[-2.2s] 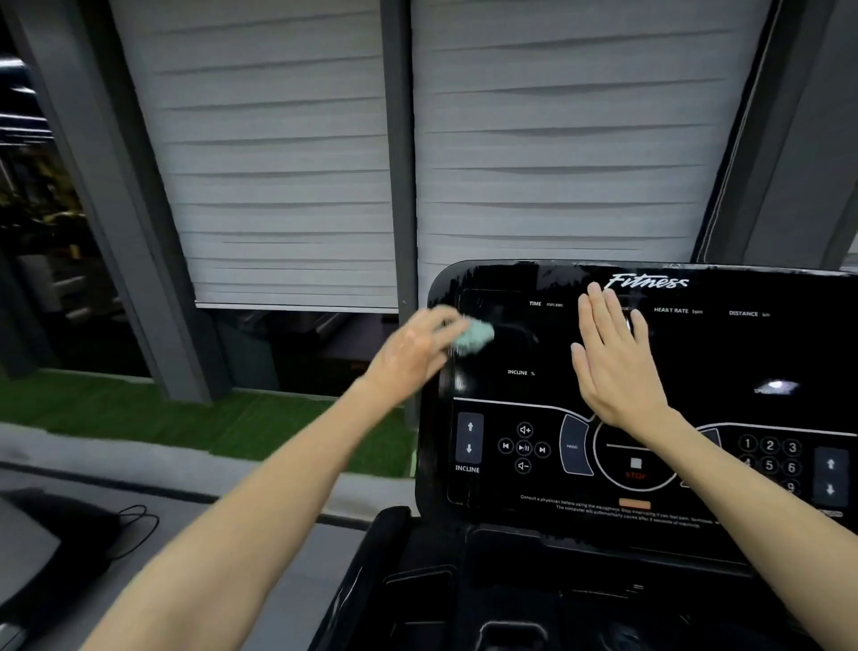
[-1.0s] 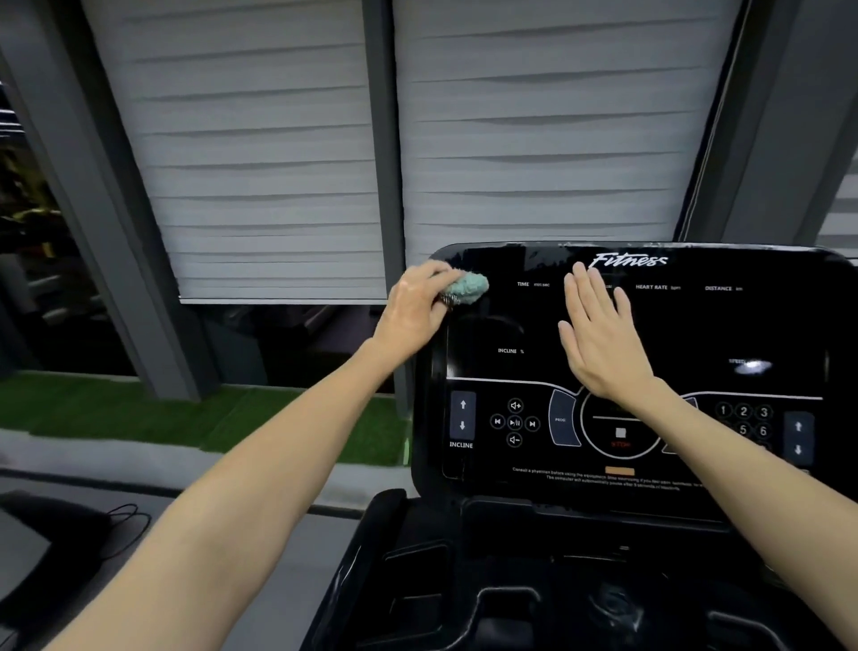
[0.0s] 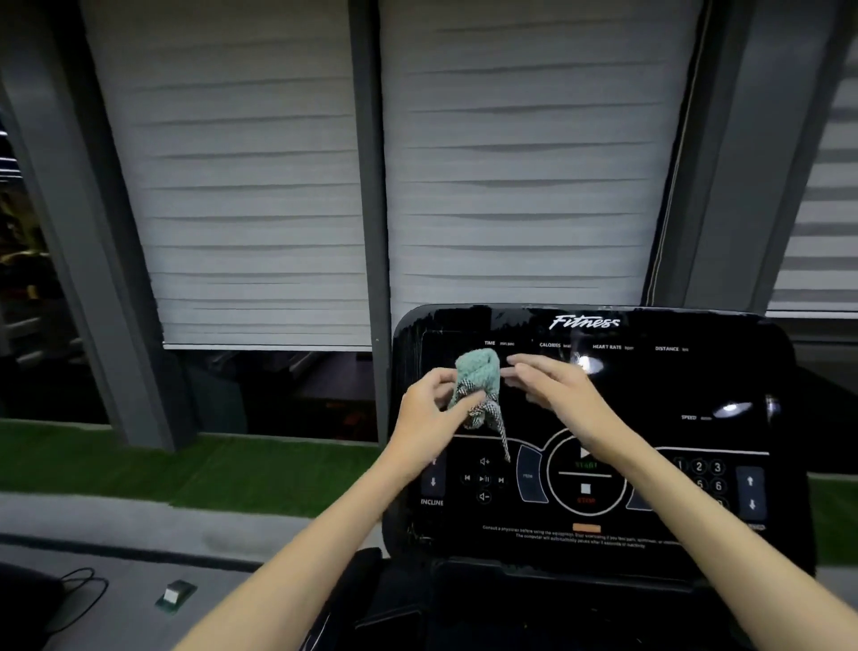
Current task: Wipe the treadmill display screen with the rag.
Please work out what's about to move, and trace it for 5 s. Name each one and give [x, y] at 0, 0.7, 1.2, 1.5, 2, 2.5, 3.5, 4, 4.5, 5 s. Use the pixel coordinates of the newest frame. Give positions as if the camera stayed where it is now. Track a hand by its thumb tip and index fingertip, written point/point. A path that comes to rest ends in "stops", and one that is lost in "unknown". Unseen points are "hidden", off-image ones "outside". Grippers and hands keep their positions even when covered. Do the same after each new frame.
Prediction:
teal green rag: [477, 380] [403, 315] [408, 326] [493, 327] [438, 316] [516, 310] [588, 309] [621, 309] [736, 315] [739, 328]
left hand: [482, 395]/[472, 379] [449, 419]/[440, 383] [447, 421]/[438, 392] [433, 376]/[416, 338] [431, 370]/[413, 333] [453, 362]/[443, 324] [484, 334]/[471, 305] [487, 335]/[473, 307] [507, 335]/[479, 303] [545, 347]/[539, 313]
right hand: [515, 370]/[502, 361] [413, 325]/[403, 302] [409, 348]/[402, 326] [507, 350]/[492, 319] [451, 337]/[430, 308] [526, 334]/[516, 301] [607, 344]/[583, 306] [637, 344]/[623, 303] [745, 349]/[737, 306] [744, 359]/[740, 317]

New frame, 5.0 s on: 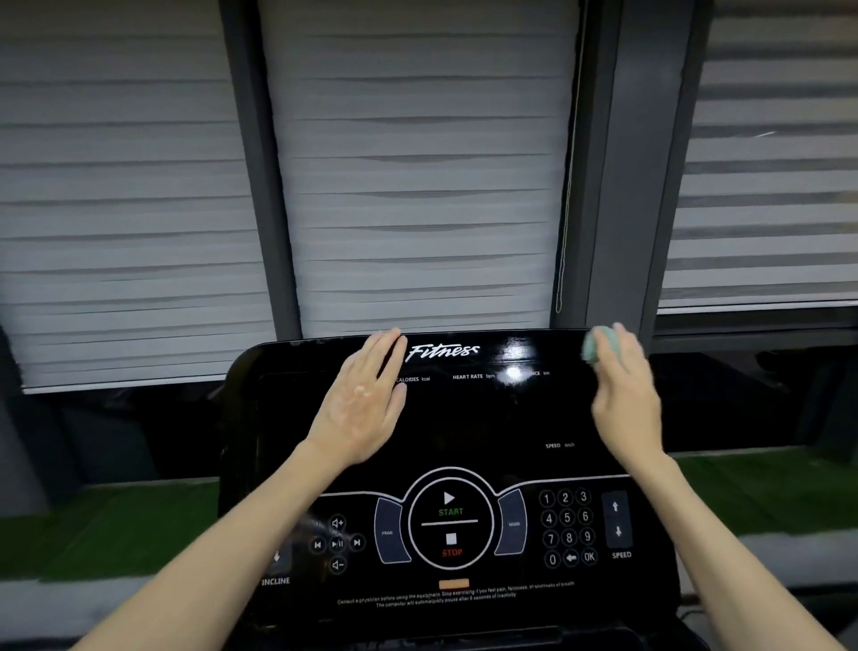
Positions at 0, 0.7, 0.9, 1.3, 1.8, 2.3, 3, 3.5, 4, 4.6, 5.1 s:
teal green rag: [599, 345] [442, 463] [499, 392] [425, 564] [367, 555] [309, 456] [255, 449] [234, 459] [290, 606] [291, 611] [278, 616]
left hand: [401, 382]/[397, 343] [401, 368]/[408, 327] [364, 370]/[379, 328] [363, 372]/[377, 330] [299, 381]/[311, 341] [286, 380]/[294, 338] [278, 372]/[297, 340] [279, 375]/[296, 340] [282, 381]/[295, 343] stops
right hand: [606, 376]/[599, 334] [480, 495]/[431, 446] [502, 414]/[510, 368] [450, 558]/[410, 545] [398, 559]/[360, 543] [340, 472]/[309, 439] [284, 467]/[264, 435] [262, 466]/[250, 439] [310, 631]/[294, 621] [311, 624]/[291, 624] [296, 636]/[275, 627]

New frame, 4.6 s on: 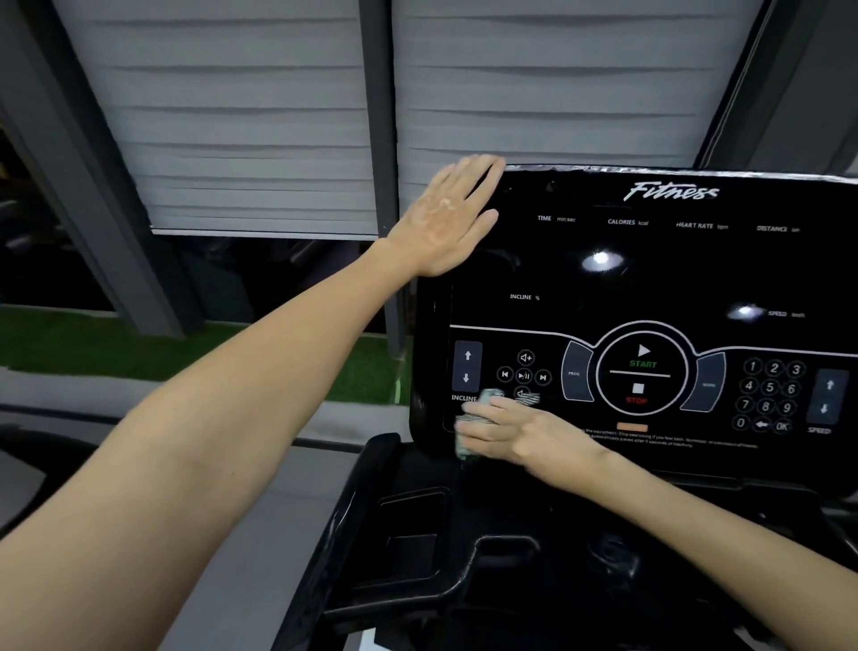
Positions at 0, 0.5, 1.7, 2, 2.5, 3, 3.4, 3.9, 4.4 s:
teal green rag: [476, 424] [464, 426] [565, 433] [700, 448] [711, 448] [721, 446] [811, 458] [810, 455] [781, 452]
left hand: [490, 212]/[491, 173] [490, 211]/[491, 169] [539, 291]/[542, 240] [538, 292]/[543, 239] [541, 291]/[544, 241] [636, 333]/[645, 282] [644, 341]/[654, 290] [650, 341]/[655, 289] [652, 343]/[653, 294]
right hand: [500, 436]/[472, 434] [486, 442]/[458, 434] [586, 447]/[554, 447] [728, 458]/[673, 455] [742, 459]/[692, 457] [762, 468]/[703, 461] outside/[788, 455] outside/[795, 452] [838, 466]/[792, 431]

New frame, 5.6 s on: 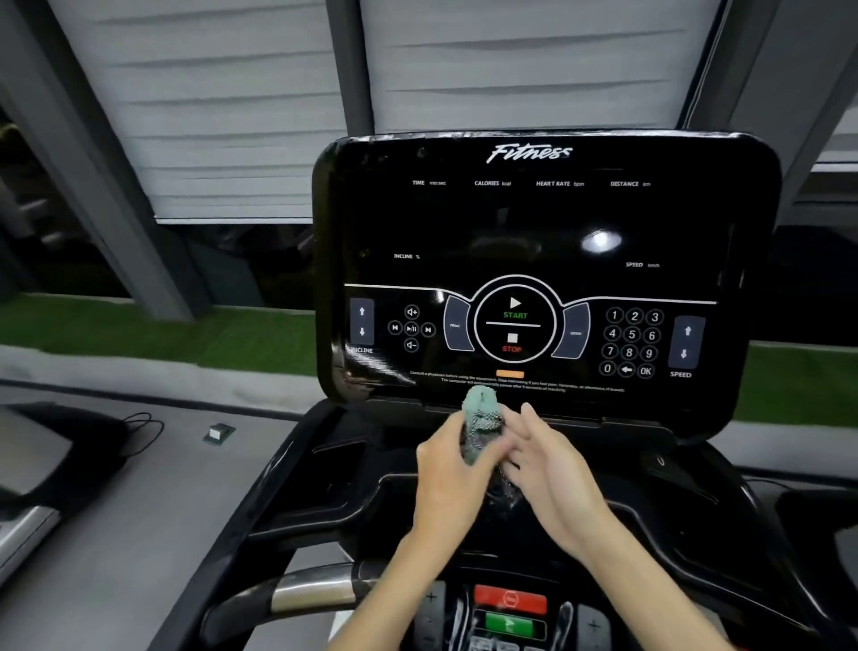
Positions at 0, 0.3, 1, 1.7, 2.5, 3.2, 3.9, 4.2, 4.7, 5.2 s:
teal green rag: [483, 419] [373, 379] [467, 407] [529, 413] [609, 416] [632, 417] [633, 418] [670, 422] [672, 422] [530, 391]
left hand: [509, 435]/[498, 424] [371, 391]/[375, 359] [462, 421]/[464, 409] [518, 426]/[522, 417] [609, 431]/[600, 421] [628, 429]/[620, 419] [632, 429]/[618, 421] [664, 433]/[652, 424] [662, 433]/[657, 424] [527, 390]/[531, 379]
right hand: [520, 410]/[485, 404] [541, 407]/[520, 399] [573, 312]/[566, 285] [583, 299]/[583, 253] [583, 297]/[582, 250] [582, 296]/[581, 251] [656, 248]/[662, 197] [659, 247]/[663, 196] [659, 249]/[663, 197] [648, 259]/[634, 230]

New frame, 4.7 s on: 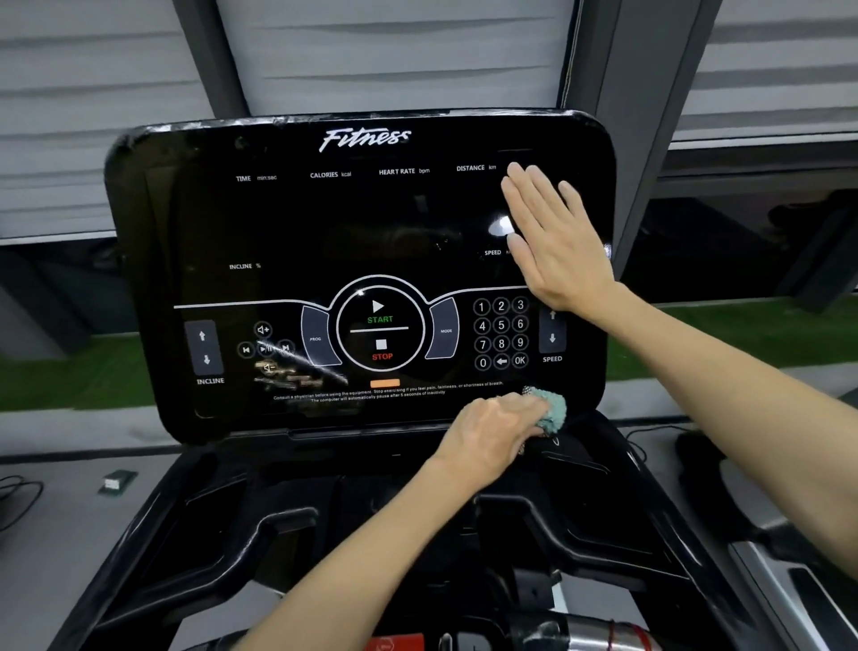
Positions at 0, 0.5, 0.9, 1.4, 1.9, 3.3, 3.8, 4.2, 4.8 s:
teal green rag: [547, 409] [402, 401] [380, 350] [500, 435] [264, 454] [290, 453] [225, 453] [419, 448] [353, 370]
left hand: [538, 422]/[535, 412] [398, 401]/[403, 387] [371, 377]/[381, 344] [201, 344]/[196, 307] [204, 347]/[197, 306] [212, 352]/[199, 305] [211, 351]/[201, 305] [208, 351]/[198, 307] [267, 358]/[285, 331]
right hand: [514, 234]/[511, 179] [499, 246]/[485, 217] [360, 359]/[354, 342] [535, 467]/[499, 414] [292, 457]/[258, 441] [326, 465]/[281, 446] [249, 472]/[215, 449] [445, 476]/[402, 446] [363, 387]/[338, 346]

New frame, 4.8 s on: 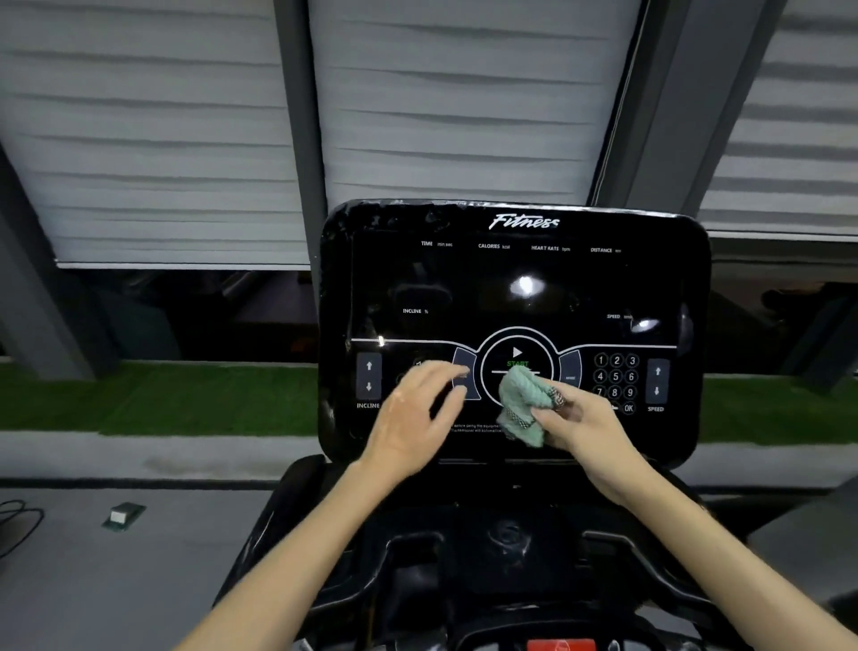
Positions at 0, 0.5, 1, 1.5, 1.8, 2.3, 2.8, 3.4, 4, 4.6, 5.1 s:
teal green rag: [526, 403] [475, 433] [336, 489] [280, 474] [272, 494] [301, 467] [289, 493] [286, 496] [273, 518] [256, 566] [239, 594]
left hand: [461, 387]/[463, 367] [500, 459]/[471, 422] [365, 513]/[331, 481] [257, 500]/[271, 460] [243, 515]/[269, 477] [267, 470]/[297, 450] [260, 505]/[294, 479] [262, 511]/[292, 474] [245, 534]/[282, 492] [229, 581]/[271, 537] [210, 619]/[252, 569]
right hand: [531, 418]/[517, 382] [488, 430]/[462, 425] [342, 492]/[318, 480] [307, 445]/[316, 415] [318, 345]/[335, 302] [322, 347]/[333, 300] [323, 344]/[334, 299] [320, 346]/[331, 300] [318, 413]/[328, 370] stops

